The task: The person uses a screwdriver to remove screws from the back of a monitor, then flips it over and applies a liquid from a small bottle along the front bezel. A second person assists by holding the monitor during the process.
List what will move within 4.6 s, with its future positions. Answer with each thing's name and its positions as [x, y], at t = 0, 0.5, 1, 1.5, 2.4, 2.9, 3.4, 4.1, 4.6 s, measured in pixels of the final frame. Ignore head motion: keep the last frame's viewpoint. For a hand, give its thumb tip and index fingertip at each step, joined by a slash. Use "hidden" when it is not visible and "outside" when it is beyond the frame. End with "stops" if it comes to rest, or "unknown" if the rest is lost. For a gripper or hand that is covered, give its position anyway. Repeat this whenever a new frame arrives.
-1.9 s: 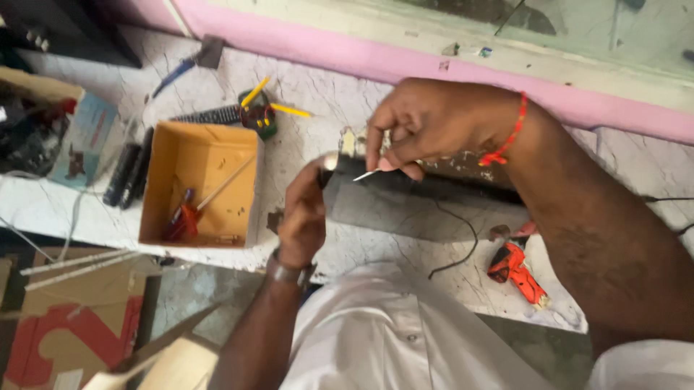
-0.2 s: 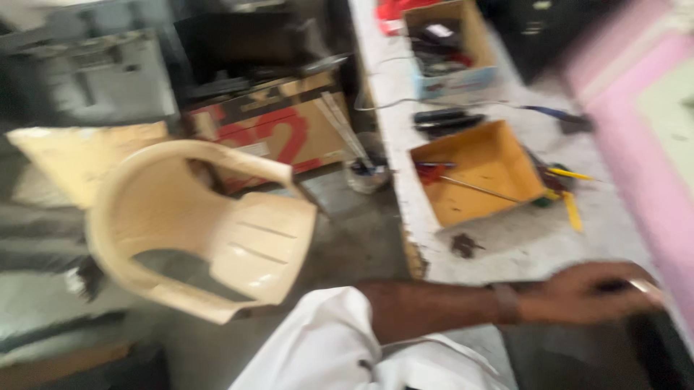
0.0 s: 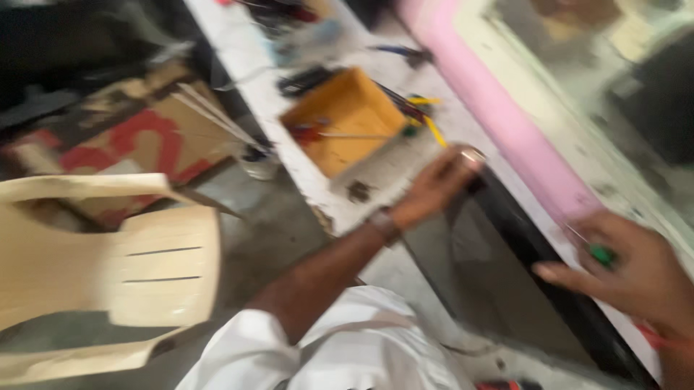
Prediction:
black flat-screen monitor: [520, 282] [508, 252] [509, 249] [511, 249] [511, 245] [510, 246] [506, 240] [503, 234] [509, 238]
small green-handled screwdriver: [595, 250] [565, 223] [574, 234] [628, 334] [635, 384] outside outside outside outside
left hand: [473, 171]/[479, 164] [496, 234]/[435, 143] [516, 237]/[526, 193] [524, 238]/[530, 223] [531, 236]/[541, 220] [532, 220]/[534, 216] [535, 218]/[533, 208] [527, 245]/[533, 209] [523, 236]/[532, 215]
right hand: [545, 274]/[567, 235] [523, 237]/[521, 197] [567, 231]/[539, 221] [632, 339]/[607, 306] [601, 370]/[620, 354] [595, 358]/[615, 349] [593, 351]/[610, 346] stops

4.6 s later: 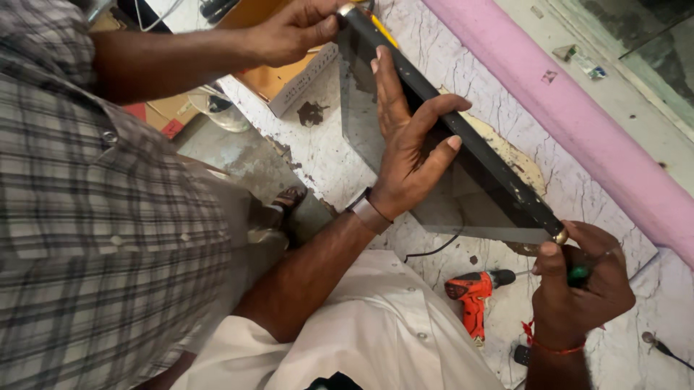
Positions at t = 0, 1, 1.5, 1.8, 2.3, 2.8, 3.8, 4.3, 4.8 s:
black flat-screen monitor: [442, 146] [404, 193] [369, 223] [382, 211] [372, 196] [391, 199] [370, 206] [367, 207] [360, 212]
small green-handled screwdriver: [580, 272] [526, 313] [521, 309] [518, 307] [513, 267] [498, 262] [454, 290] [452, 274] [439, 270]
left hand: [453, 139]/[459, 113] [433, 204]/[349, 166] [394, 260]/[325, 231] [425, 307]/[377, 263] [428, 304]/[412, 269] [439, 301]/[394, 258] [414, 315]/[360, 274] [409, 323]/[359, 281] [401, 334]/[352, 294]
right hand: [545, 238]/[561, 231] [488, 290]/[501, 279] [464, 333]/[462, 307] [497, 310]/[484, 292] [523, 265]/[502, 261] [503, 265]/[489, 259] [467, 299]/[455, 288] [451, 287]/[443, 269] [442, 284]/[421, 254]

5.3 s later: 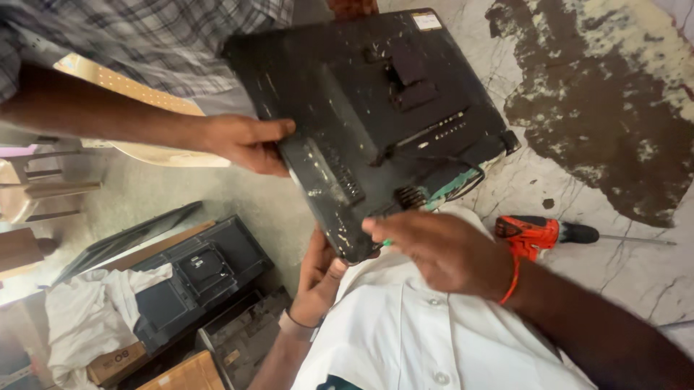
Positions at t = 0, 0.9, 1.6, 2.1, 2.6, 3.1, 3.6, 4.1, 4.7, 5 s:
black flat-screen monitor: [369, 125] [364, 131] [361, 137] [364, 131] [370, 136] [348, 146] hidden hidden hidden hidden
small green-handled screwdriver: [388, 242] [529, 202] [534, 209] [535, 208] [536, 198] [537, 194] [594, 214] outside outside outside
left hand: [341, 260]/[334, 208] [332, 241]/[324, 227] [313, 239]/[313, 233] [310, 233]/[304, 222] [318, 233]/[310, 215] [340, 251]/[333, 220] [452, 246]/[438, 158] [521, 238]/[528, 174] [503, 252]/[511, 209] [499, 255]/[506, 210]
right hand: [403, 249]/[366, 224] [530, 196]/[553, 170] [539, 198]/[557, 176] [539, 199]/[555, 175] [543, 192]/[559, 168] [548, 186]/[558, 161] [617, 201]/[626, 157] outside outside outside

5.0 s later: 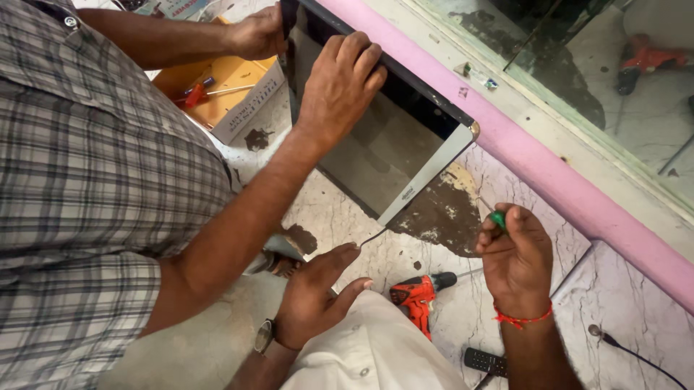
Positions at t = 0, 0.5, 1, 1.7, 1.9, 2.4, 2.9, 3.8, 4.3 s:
small green-handled screwdriver: [497, 218] [490, 218] [484, 217] [490, 225] [488, 222] [457, 235] [405, 240] [366, 224] [359, 208]
left hand: [367, 283]/[356, 252] [367, 284]/[357, 252] [363, 282]/[354, 254] [428, 166]/[445, 156] [421, 179]/[433, 169] [360, 213]/[390, 206] [265, 159]/[304, 151] [228, 152]/[257, 127] [240, 148]/[272, 127]
right hand: [517, 214]/[502, 208] [497, 226]/[496, 213] [485, 225]/[488, 202] [490, 234]/[491, 216] [488, 232]/[489, 212] [454, 244]/[449, 225] [409, 249]/[398, 227] [378, 242]/[367, 216] [363, 226]/[357, 201]

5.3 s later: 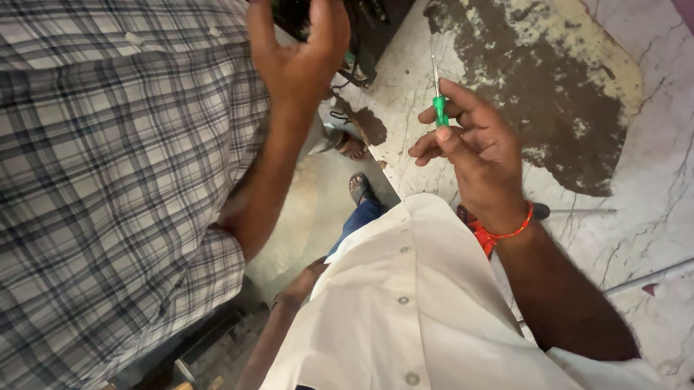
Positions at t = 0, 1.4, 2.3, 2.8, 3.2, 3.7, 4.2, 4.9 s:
small green-handled screwdriver: [440, 107] [419, 220] stops
left hand: outside [340, 217]/[346, 219] [321, 238]/[322, 241] [318, 237]/[319, 241] [321, 237]/[323, 242] [320, 237]/[324, 239] [319, 237]/[323, 240] [317, 243]/[324, 244]
right hand: [441, 132]/[442, 85] [429, 147]/[438, 120] [457, 185]/[461, 169] [458, 188]/[462, 172] [460, 189]/[463, 174] [462, 189]/[465, 175] [461, 194]/[462, 177] [501, 180]/[502, 159]

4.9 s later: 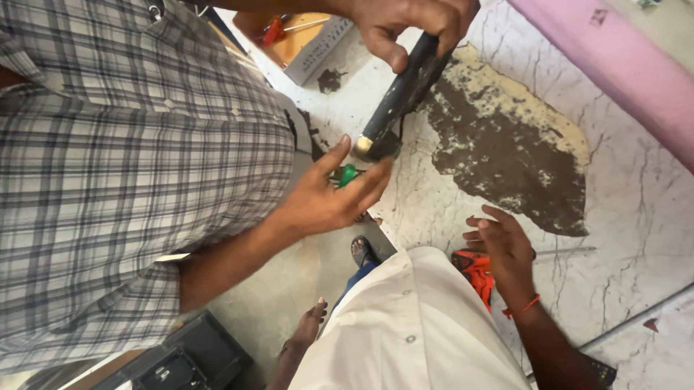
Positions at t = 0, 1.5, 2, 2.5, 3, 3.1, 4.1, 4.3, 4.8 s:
left hand: [325, 294]/[331, 298] [413, 275]/[412, 280] [419, 268]/[415, 272] [423, 272]/[420, 265] [418, 271]/[421, 256] [418, 270]/[420, 262] [411, 268]/[417, 262] [368, 272]/[374, 263] [372, 270]/[378, 262]
right hand: [483, 227]/[483, 211] [504, 286]/[517, 266] [508, 271]/[521, 255] [503, 276]/[514, 259] [492, 276]/[515, 257] [488, 276]/[513, 256] [489, 273]/[511, 250] [492, 272]/[514, 251] [495, 268]/[515, 247]

